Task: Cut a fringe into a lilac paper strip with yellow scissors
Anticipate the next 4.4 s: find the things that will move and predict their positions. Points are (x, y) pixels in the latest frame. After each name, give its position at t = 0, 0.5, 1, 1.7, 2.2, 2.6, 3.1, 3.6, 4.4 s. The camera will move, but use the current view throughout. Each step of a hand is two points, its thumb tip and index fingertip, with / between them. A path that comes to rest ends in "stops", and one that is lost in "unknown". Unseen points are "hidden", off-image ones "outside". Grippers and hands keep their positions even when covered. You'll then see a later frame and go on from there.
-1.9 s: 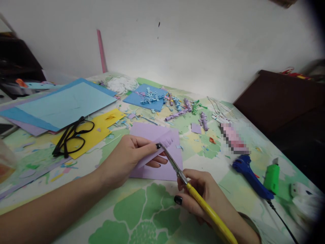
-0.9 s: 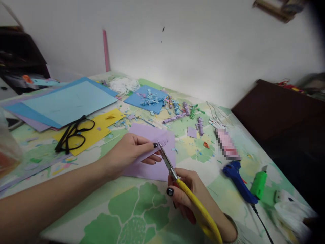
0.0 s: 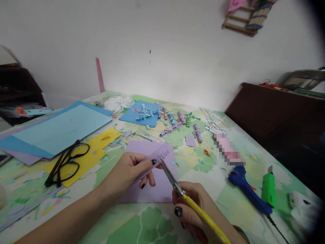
yellow-handled scissors: (186, 199) (185, 201) (185, 202) (184, 202) (184, 202) (182, 202) stops
left hand: (161, 163)/(165, 167) (157, 162)/(162, 170) (156, 162)/(162, 171) (156, 162)/(160, 173) (156, 162)/(158, 177) (158, 160)/(160, 175) (157, 160)/(160, 174) stops
right hand: (172, 210)/(176, 207) (169, 218)/(176, 209) (168, 225)/(177, 210) (169, 224)/(175, 211) (166, 224)/(175, 211) (163, 224)/(176, 212) (169, 220)/(173, 210) (170, 218)/(173, 210) (161, 223)/(174, 209)

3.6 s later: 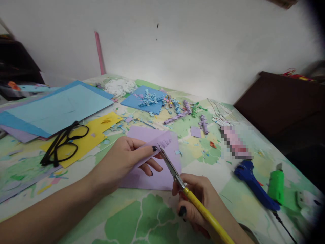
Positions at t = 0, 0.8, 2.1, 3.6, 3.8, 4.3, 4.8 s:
right hand: (176, 211)/(176, 200) (165, 215)/(178, 199) (181, 211)/(178, 200) (176, 210)/(175, 200) (174, 208)/(175, 200) stops

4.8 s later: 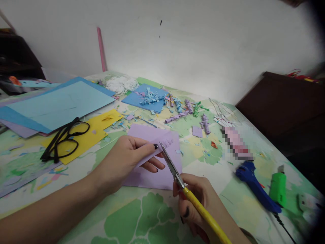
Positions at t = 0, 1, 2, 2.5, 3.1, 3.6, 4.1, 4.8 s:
lilac paper strip: (154, 150) (154, 150) (154, 150) (154, 150) (153, 150) (153, 150) (153, 150) (150, 137)
left hand: (163, 146)/(167, 157) (162, 146)/(166, 157) (160, 145)/(167, 155) (161, 145)/(167, 155) (161, 145)/(166, 156) (161, 146)/(166, 155) (160, 145)/(165, 155) (158, 137)/(157, 153)
right hand: (175, 206)/(175, 199) (175, 207)/(177, 202) (178, 209)/(177, 198) (173, 207)/(176, 200) (180, 209)/(177, 198) (165, 208)/(175, 199) (175, 209)/(175, 199) (179, 201)/(177, 195)

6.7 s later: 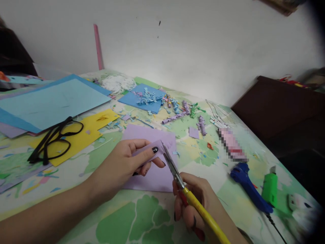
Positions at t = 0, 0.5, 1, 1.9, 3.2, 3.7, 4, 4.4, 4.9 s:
right hand: (178, 220)/(178, 199) (189, 217)/(178, 199) (186, 215)/(177, 200) (175, 206)/(175, 197) (185, 213)/(175, 198) (173, 205)/(174, 198) (172, 204)/(173, 197) (187, 211)/(173, 198) (174, 208)/(174, 199)

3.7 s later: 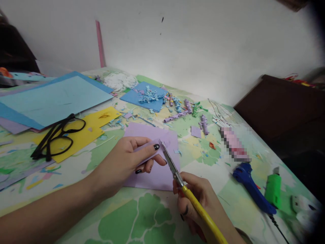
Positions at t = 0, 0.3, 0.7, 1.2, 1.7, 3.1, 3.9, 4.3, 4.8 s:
left hand: (161, 145)/(164, 162) (161, 146)/(163, 161) (163, 145)/(164, 163) (163, 146)/(164, 161) (161, 146)/(164, 162) (158, 147)/(160, 163) stops
right hand: (176, 204)/(176, 197) (175, 203)/(175, 196) (191, 211)/(175, 197) (177, 207)/(176, 198) (182, 211)/(176, 197) (181, 208)/(173, 198) (172, 206)/(174, 198) (169, 206)/(174, 201) (182, 211)/(172, 197)

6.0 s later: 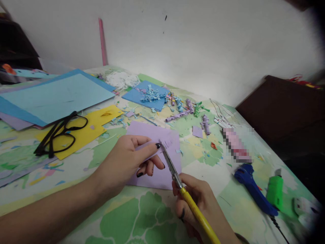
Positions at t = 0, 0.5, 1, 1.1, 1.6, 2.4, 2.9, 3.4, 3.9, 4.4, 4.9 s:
right hand: (164, 214)/(177, 201) (185, 210)/(176, 200) (180, 212)/(175, 202) (177, 207)/(176, 202) (163, 215)/(178, 202) (188, 211)/(176, 201) (175, 206)/(175, 201) (171, 207)/(176, 201) (190, 211)/(174, 201) (178, 207)/(174, 200) (178, 207)/(177, 202)

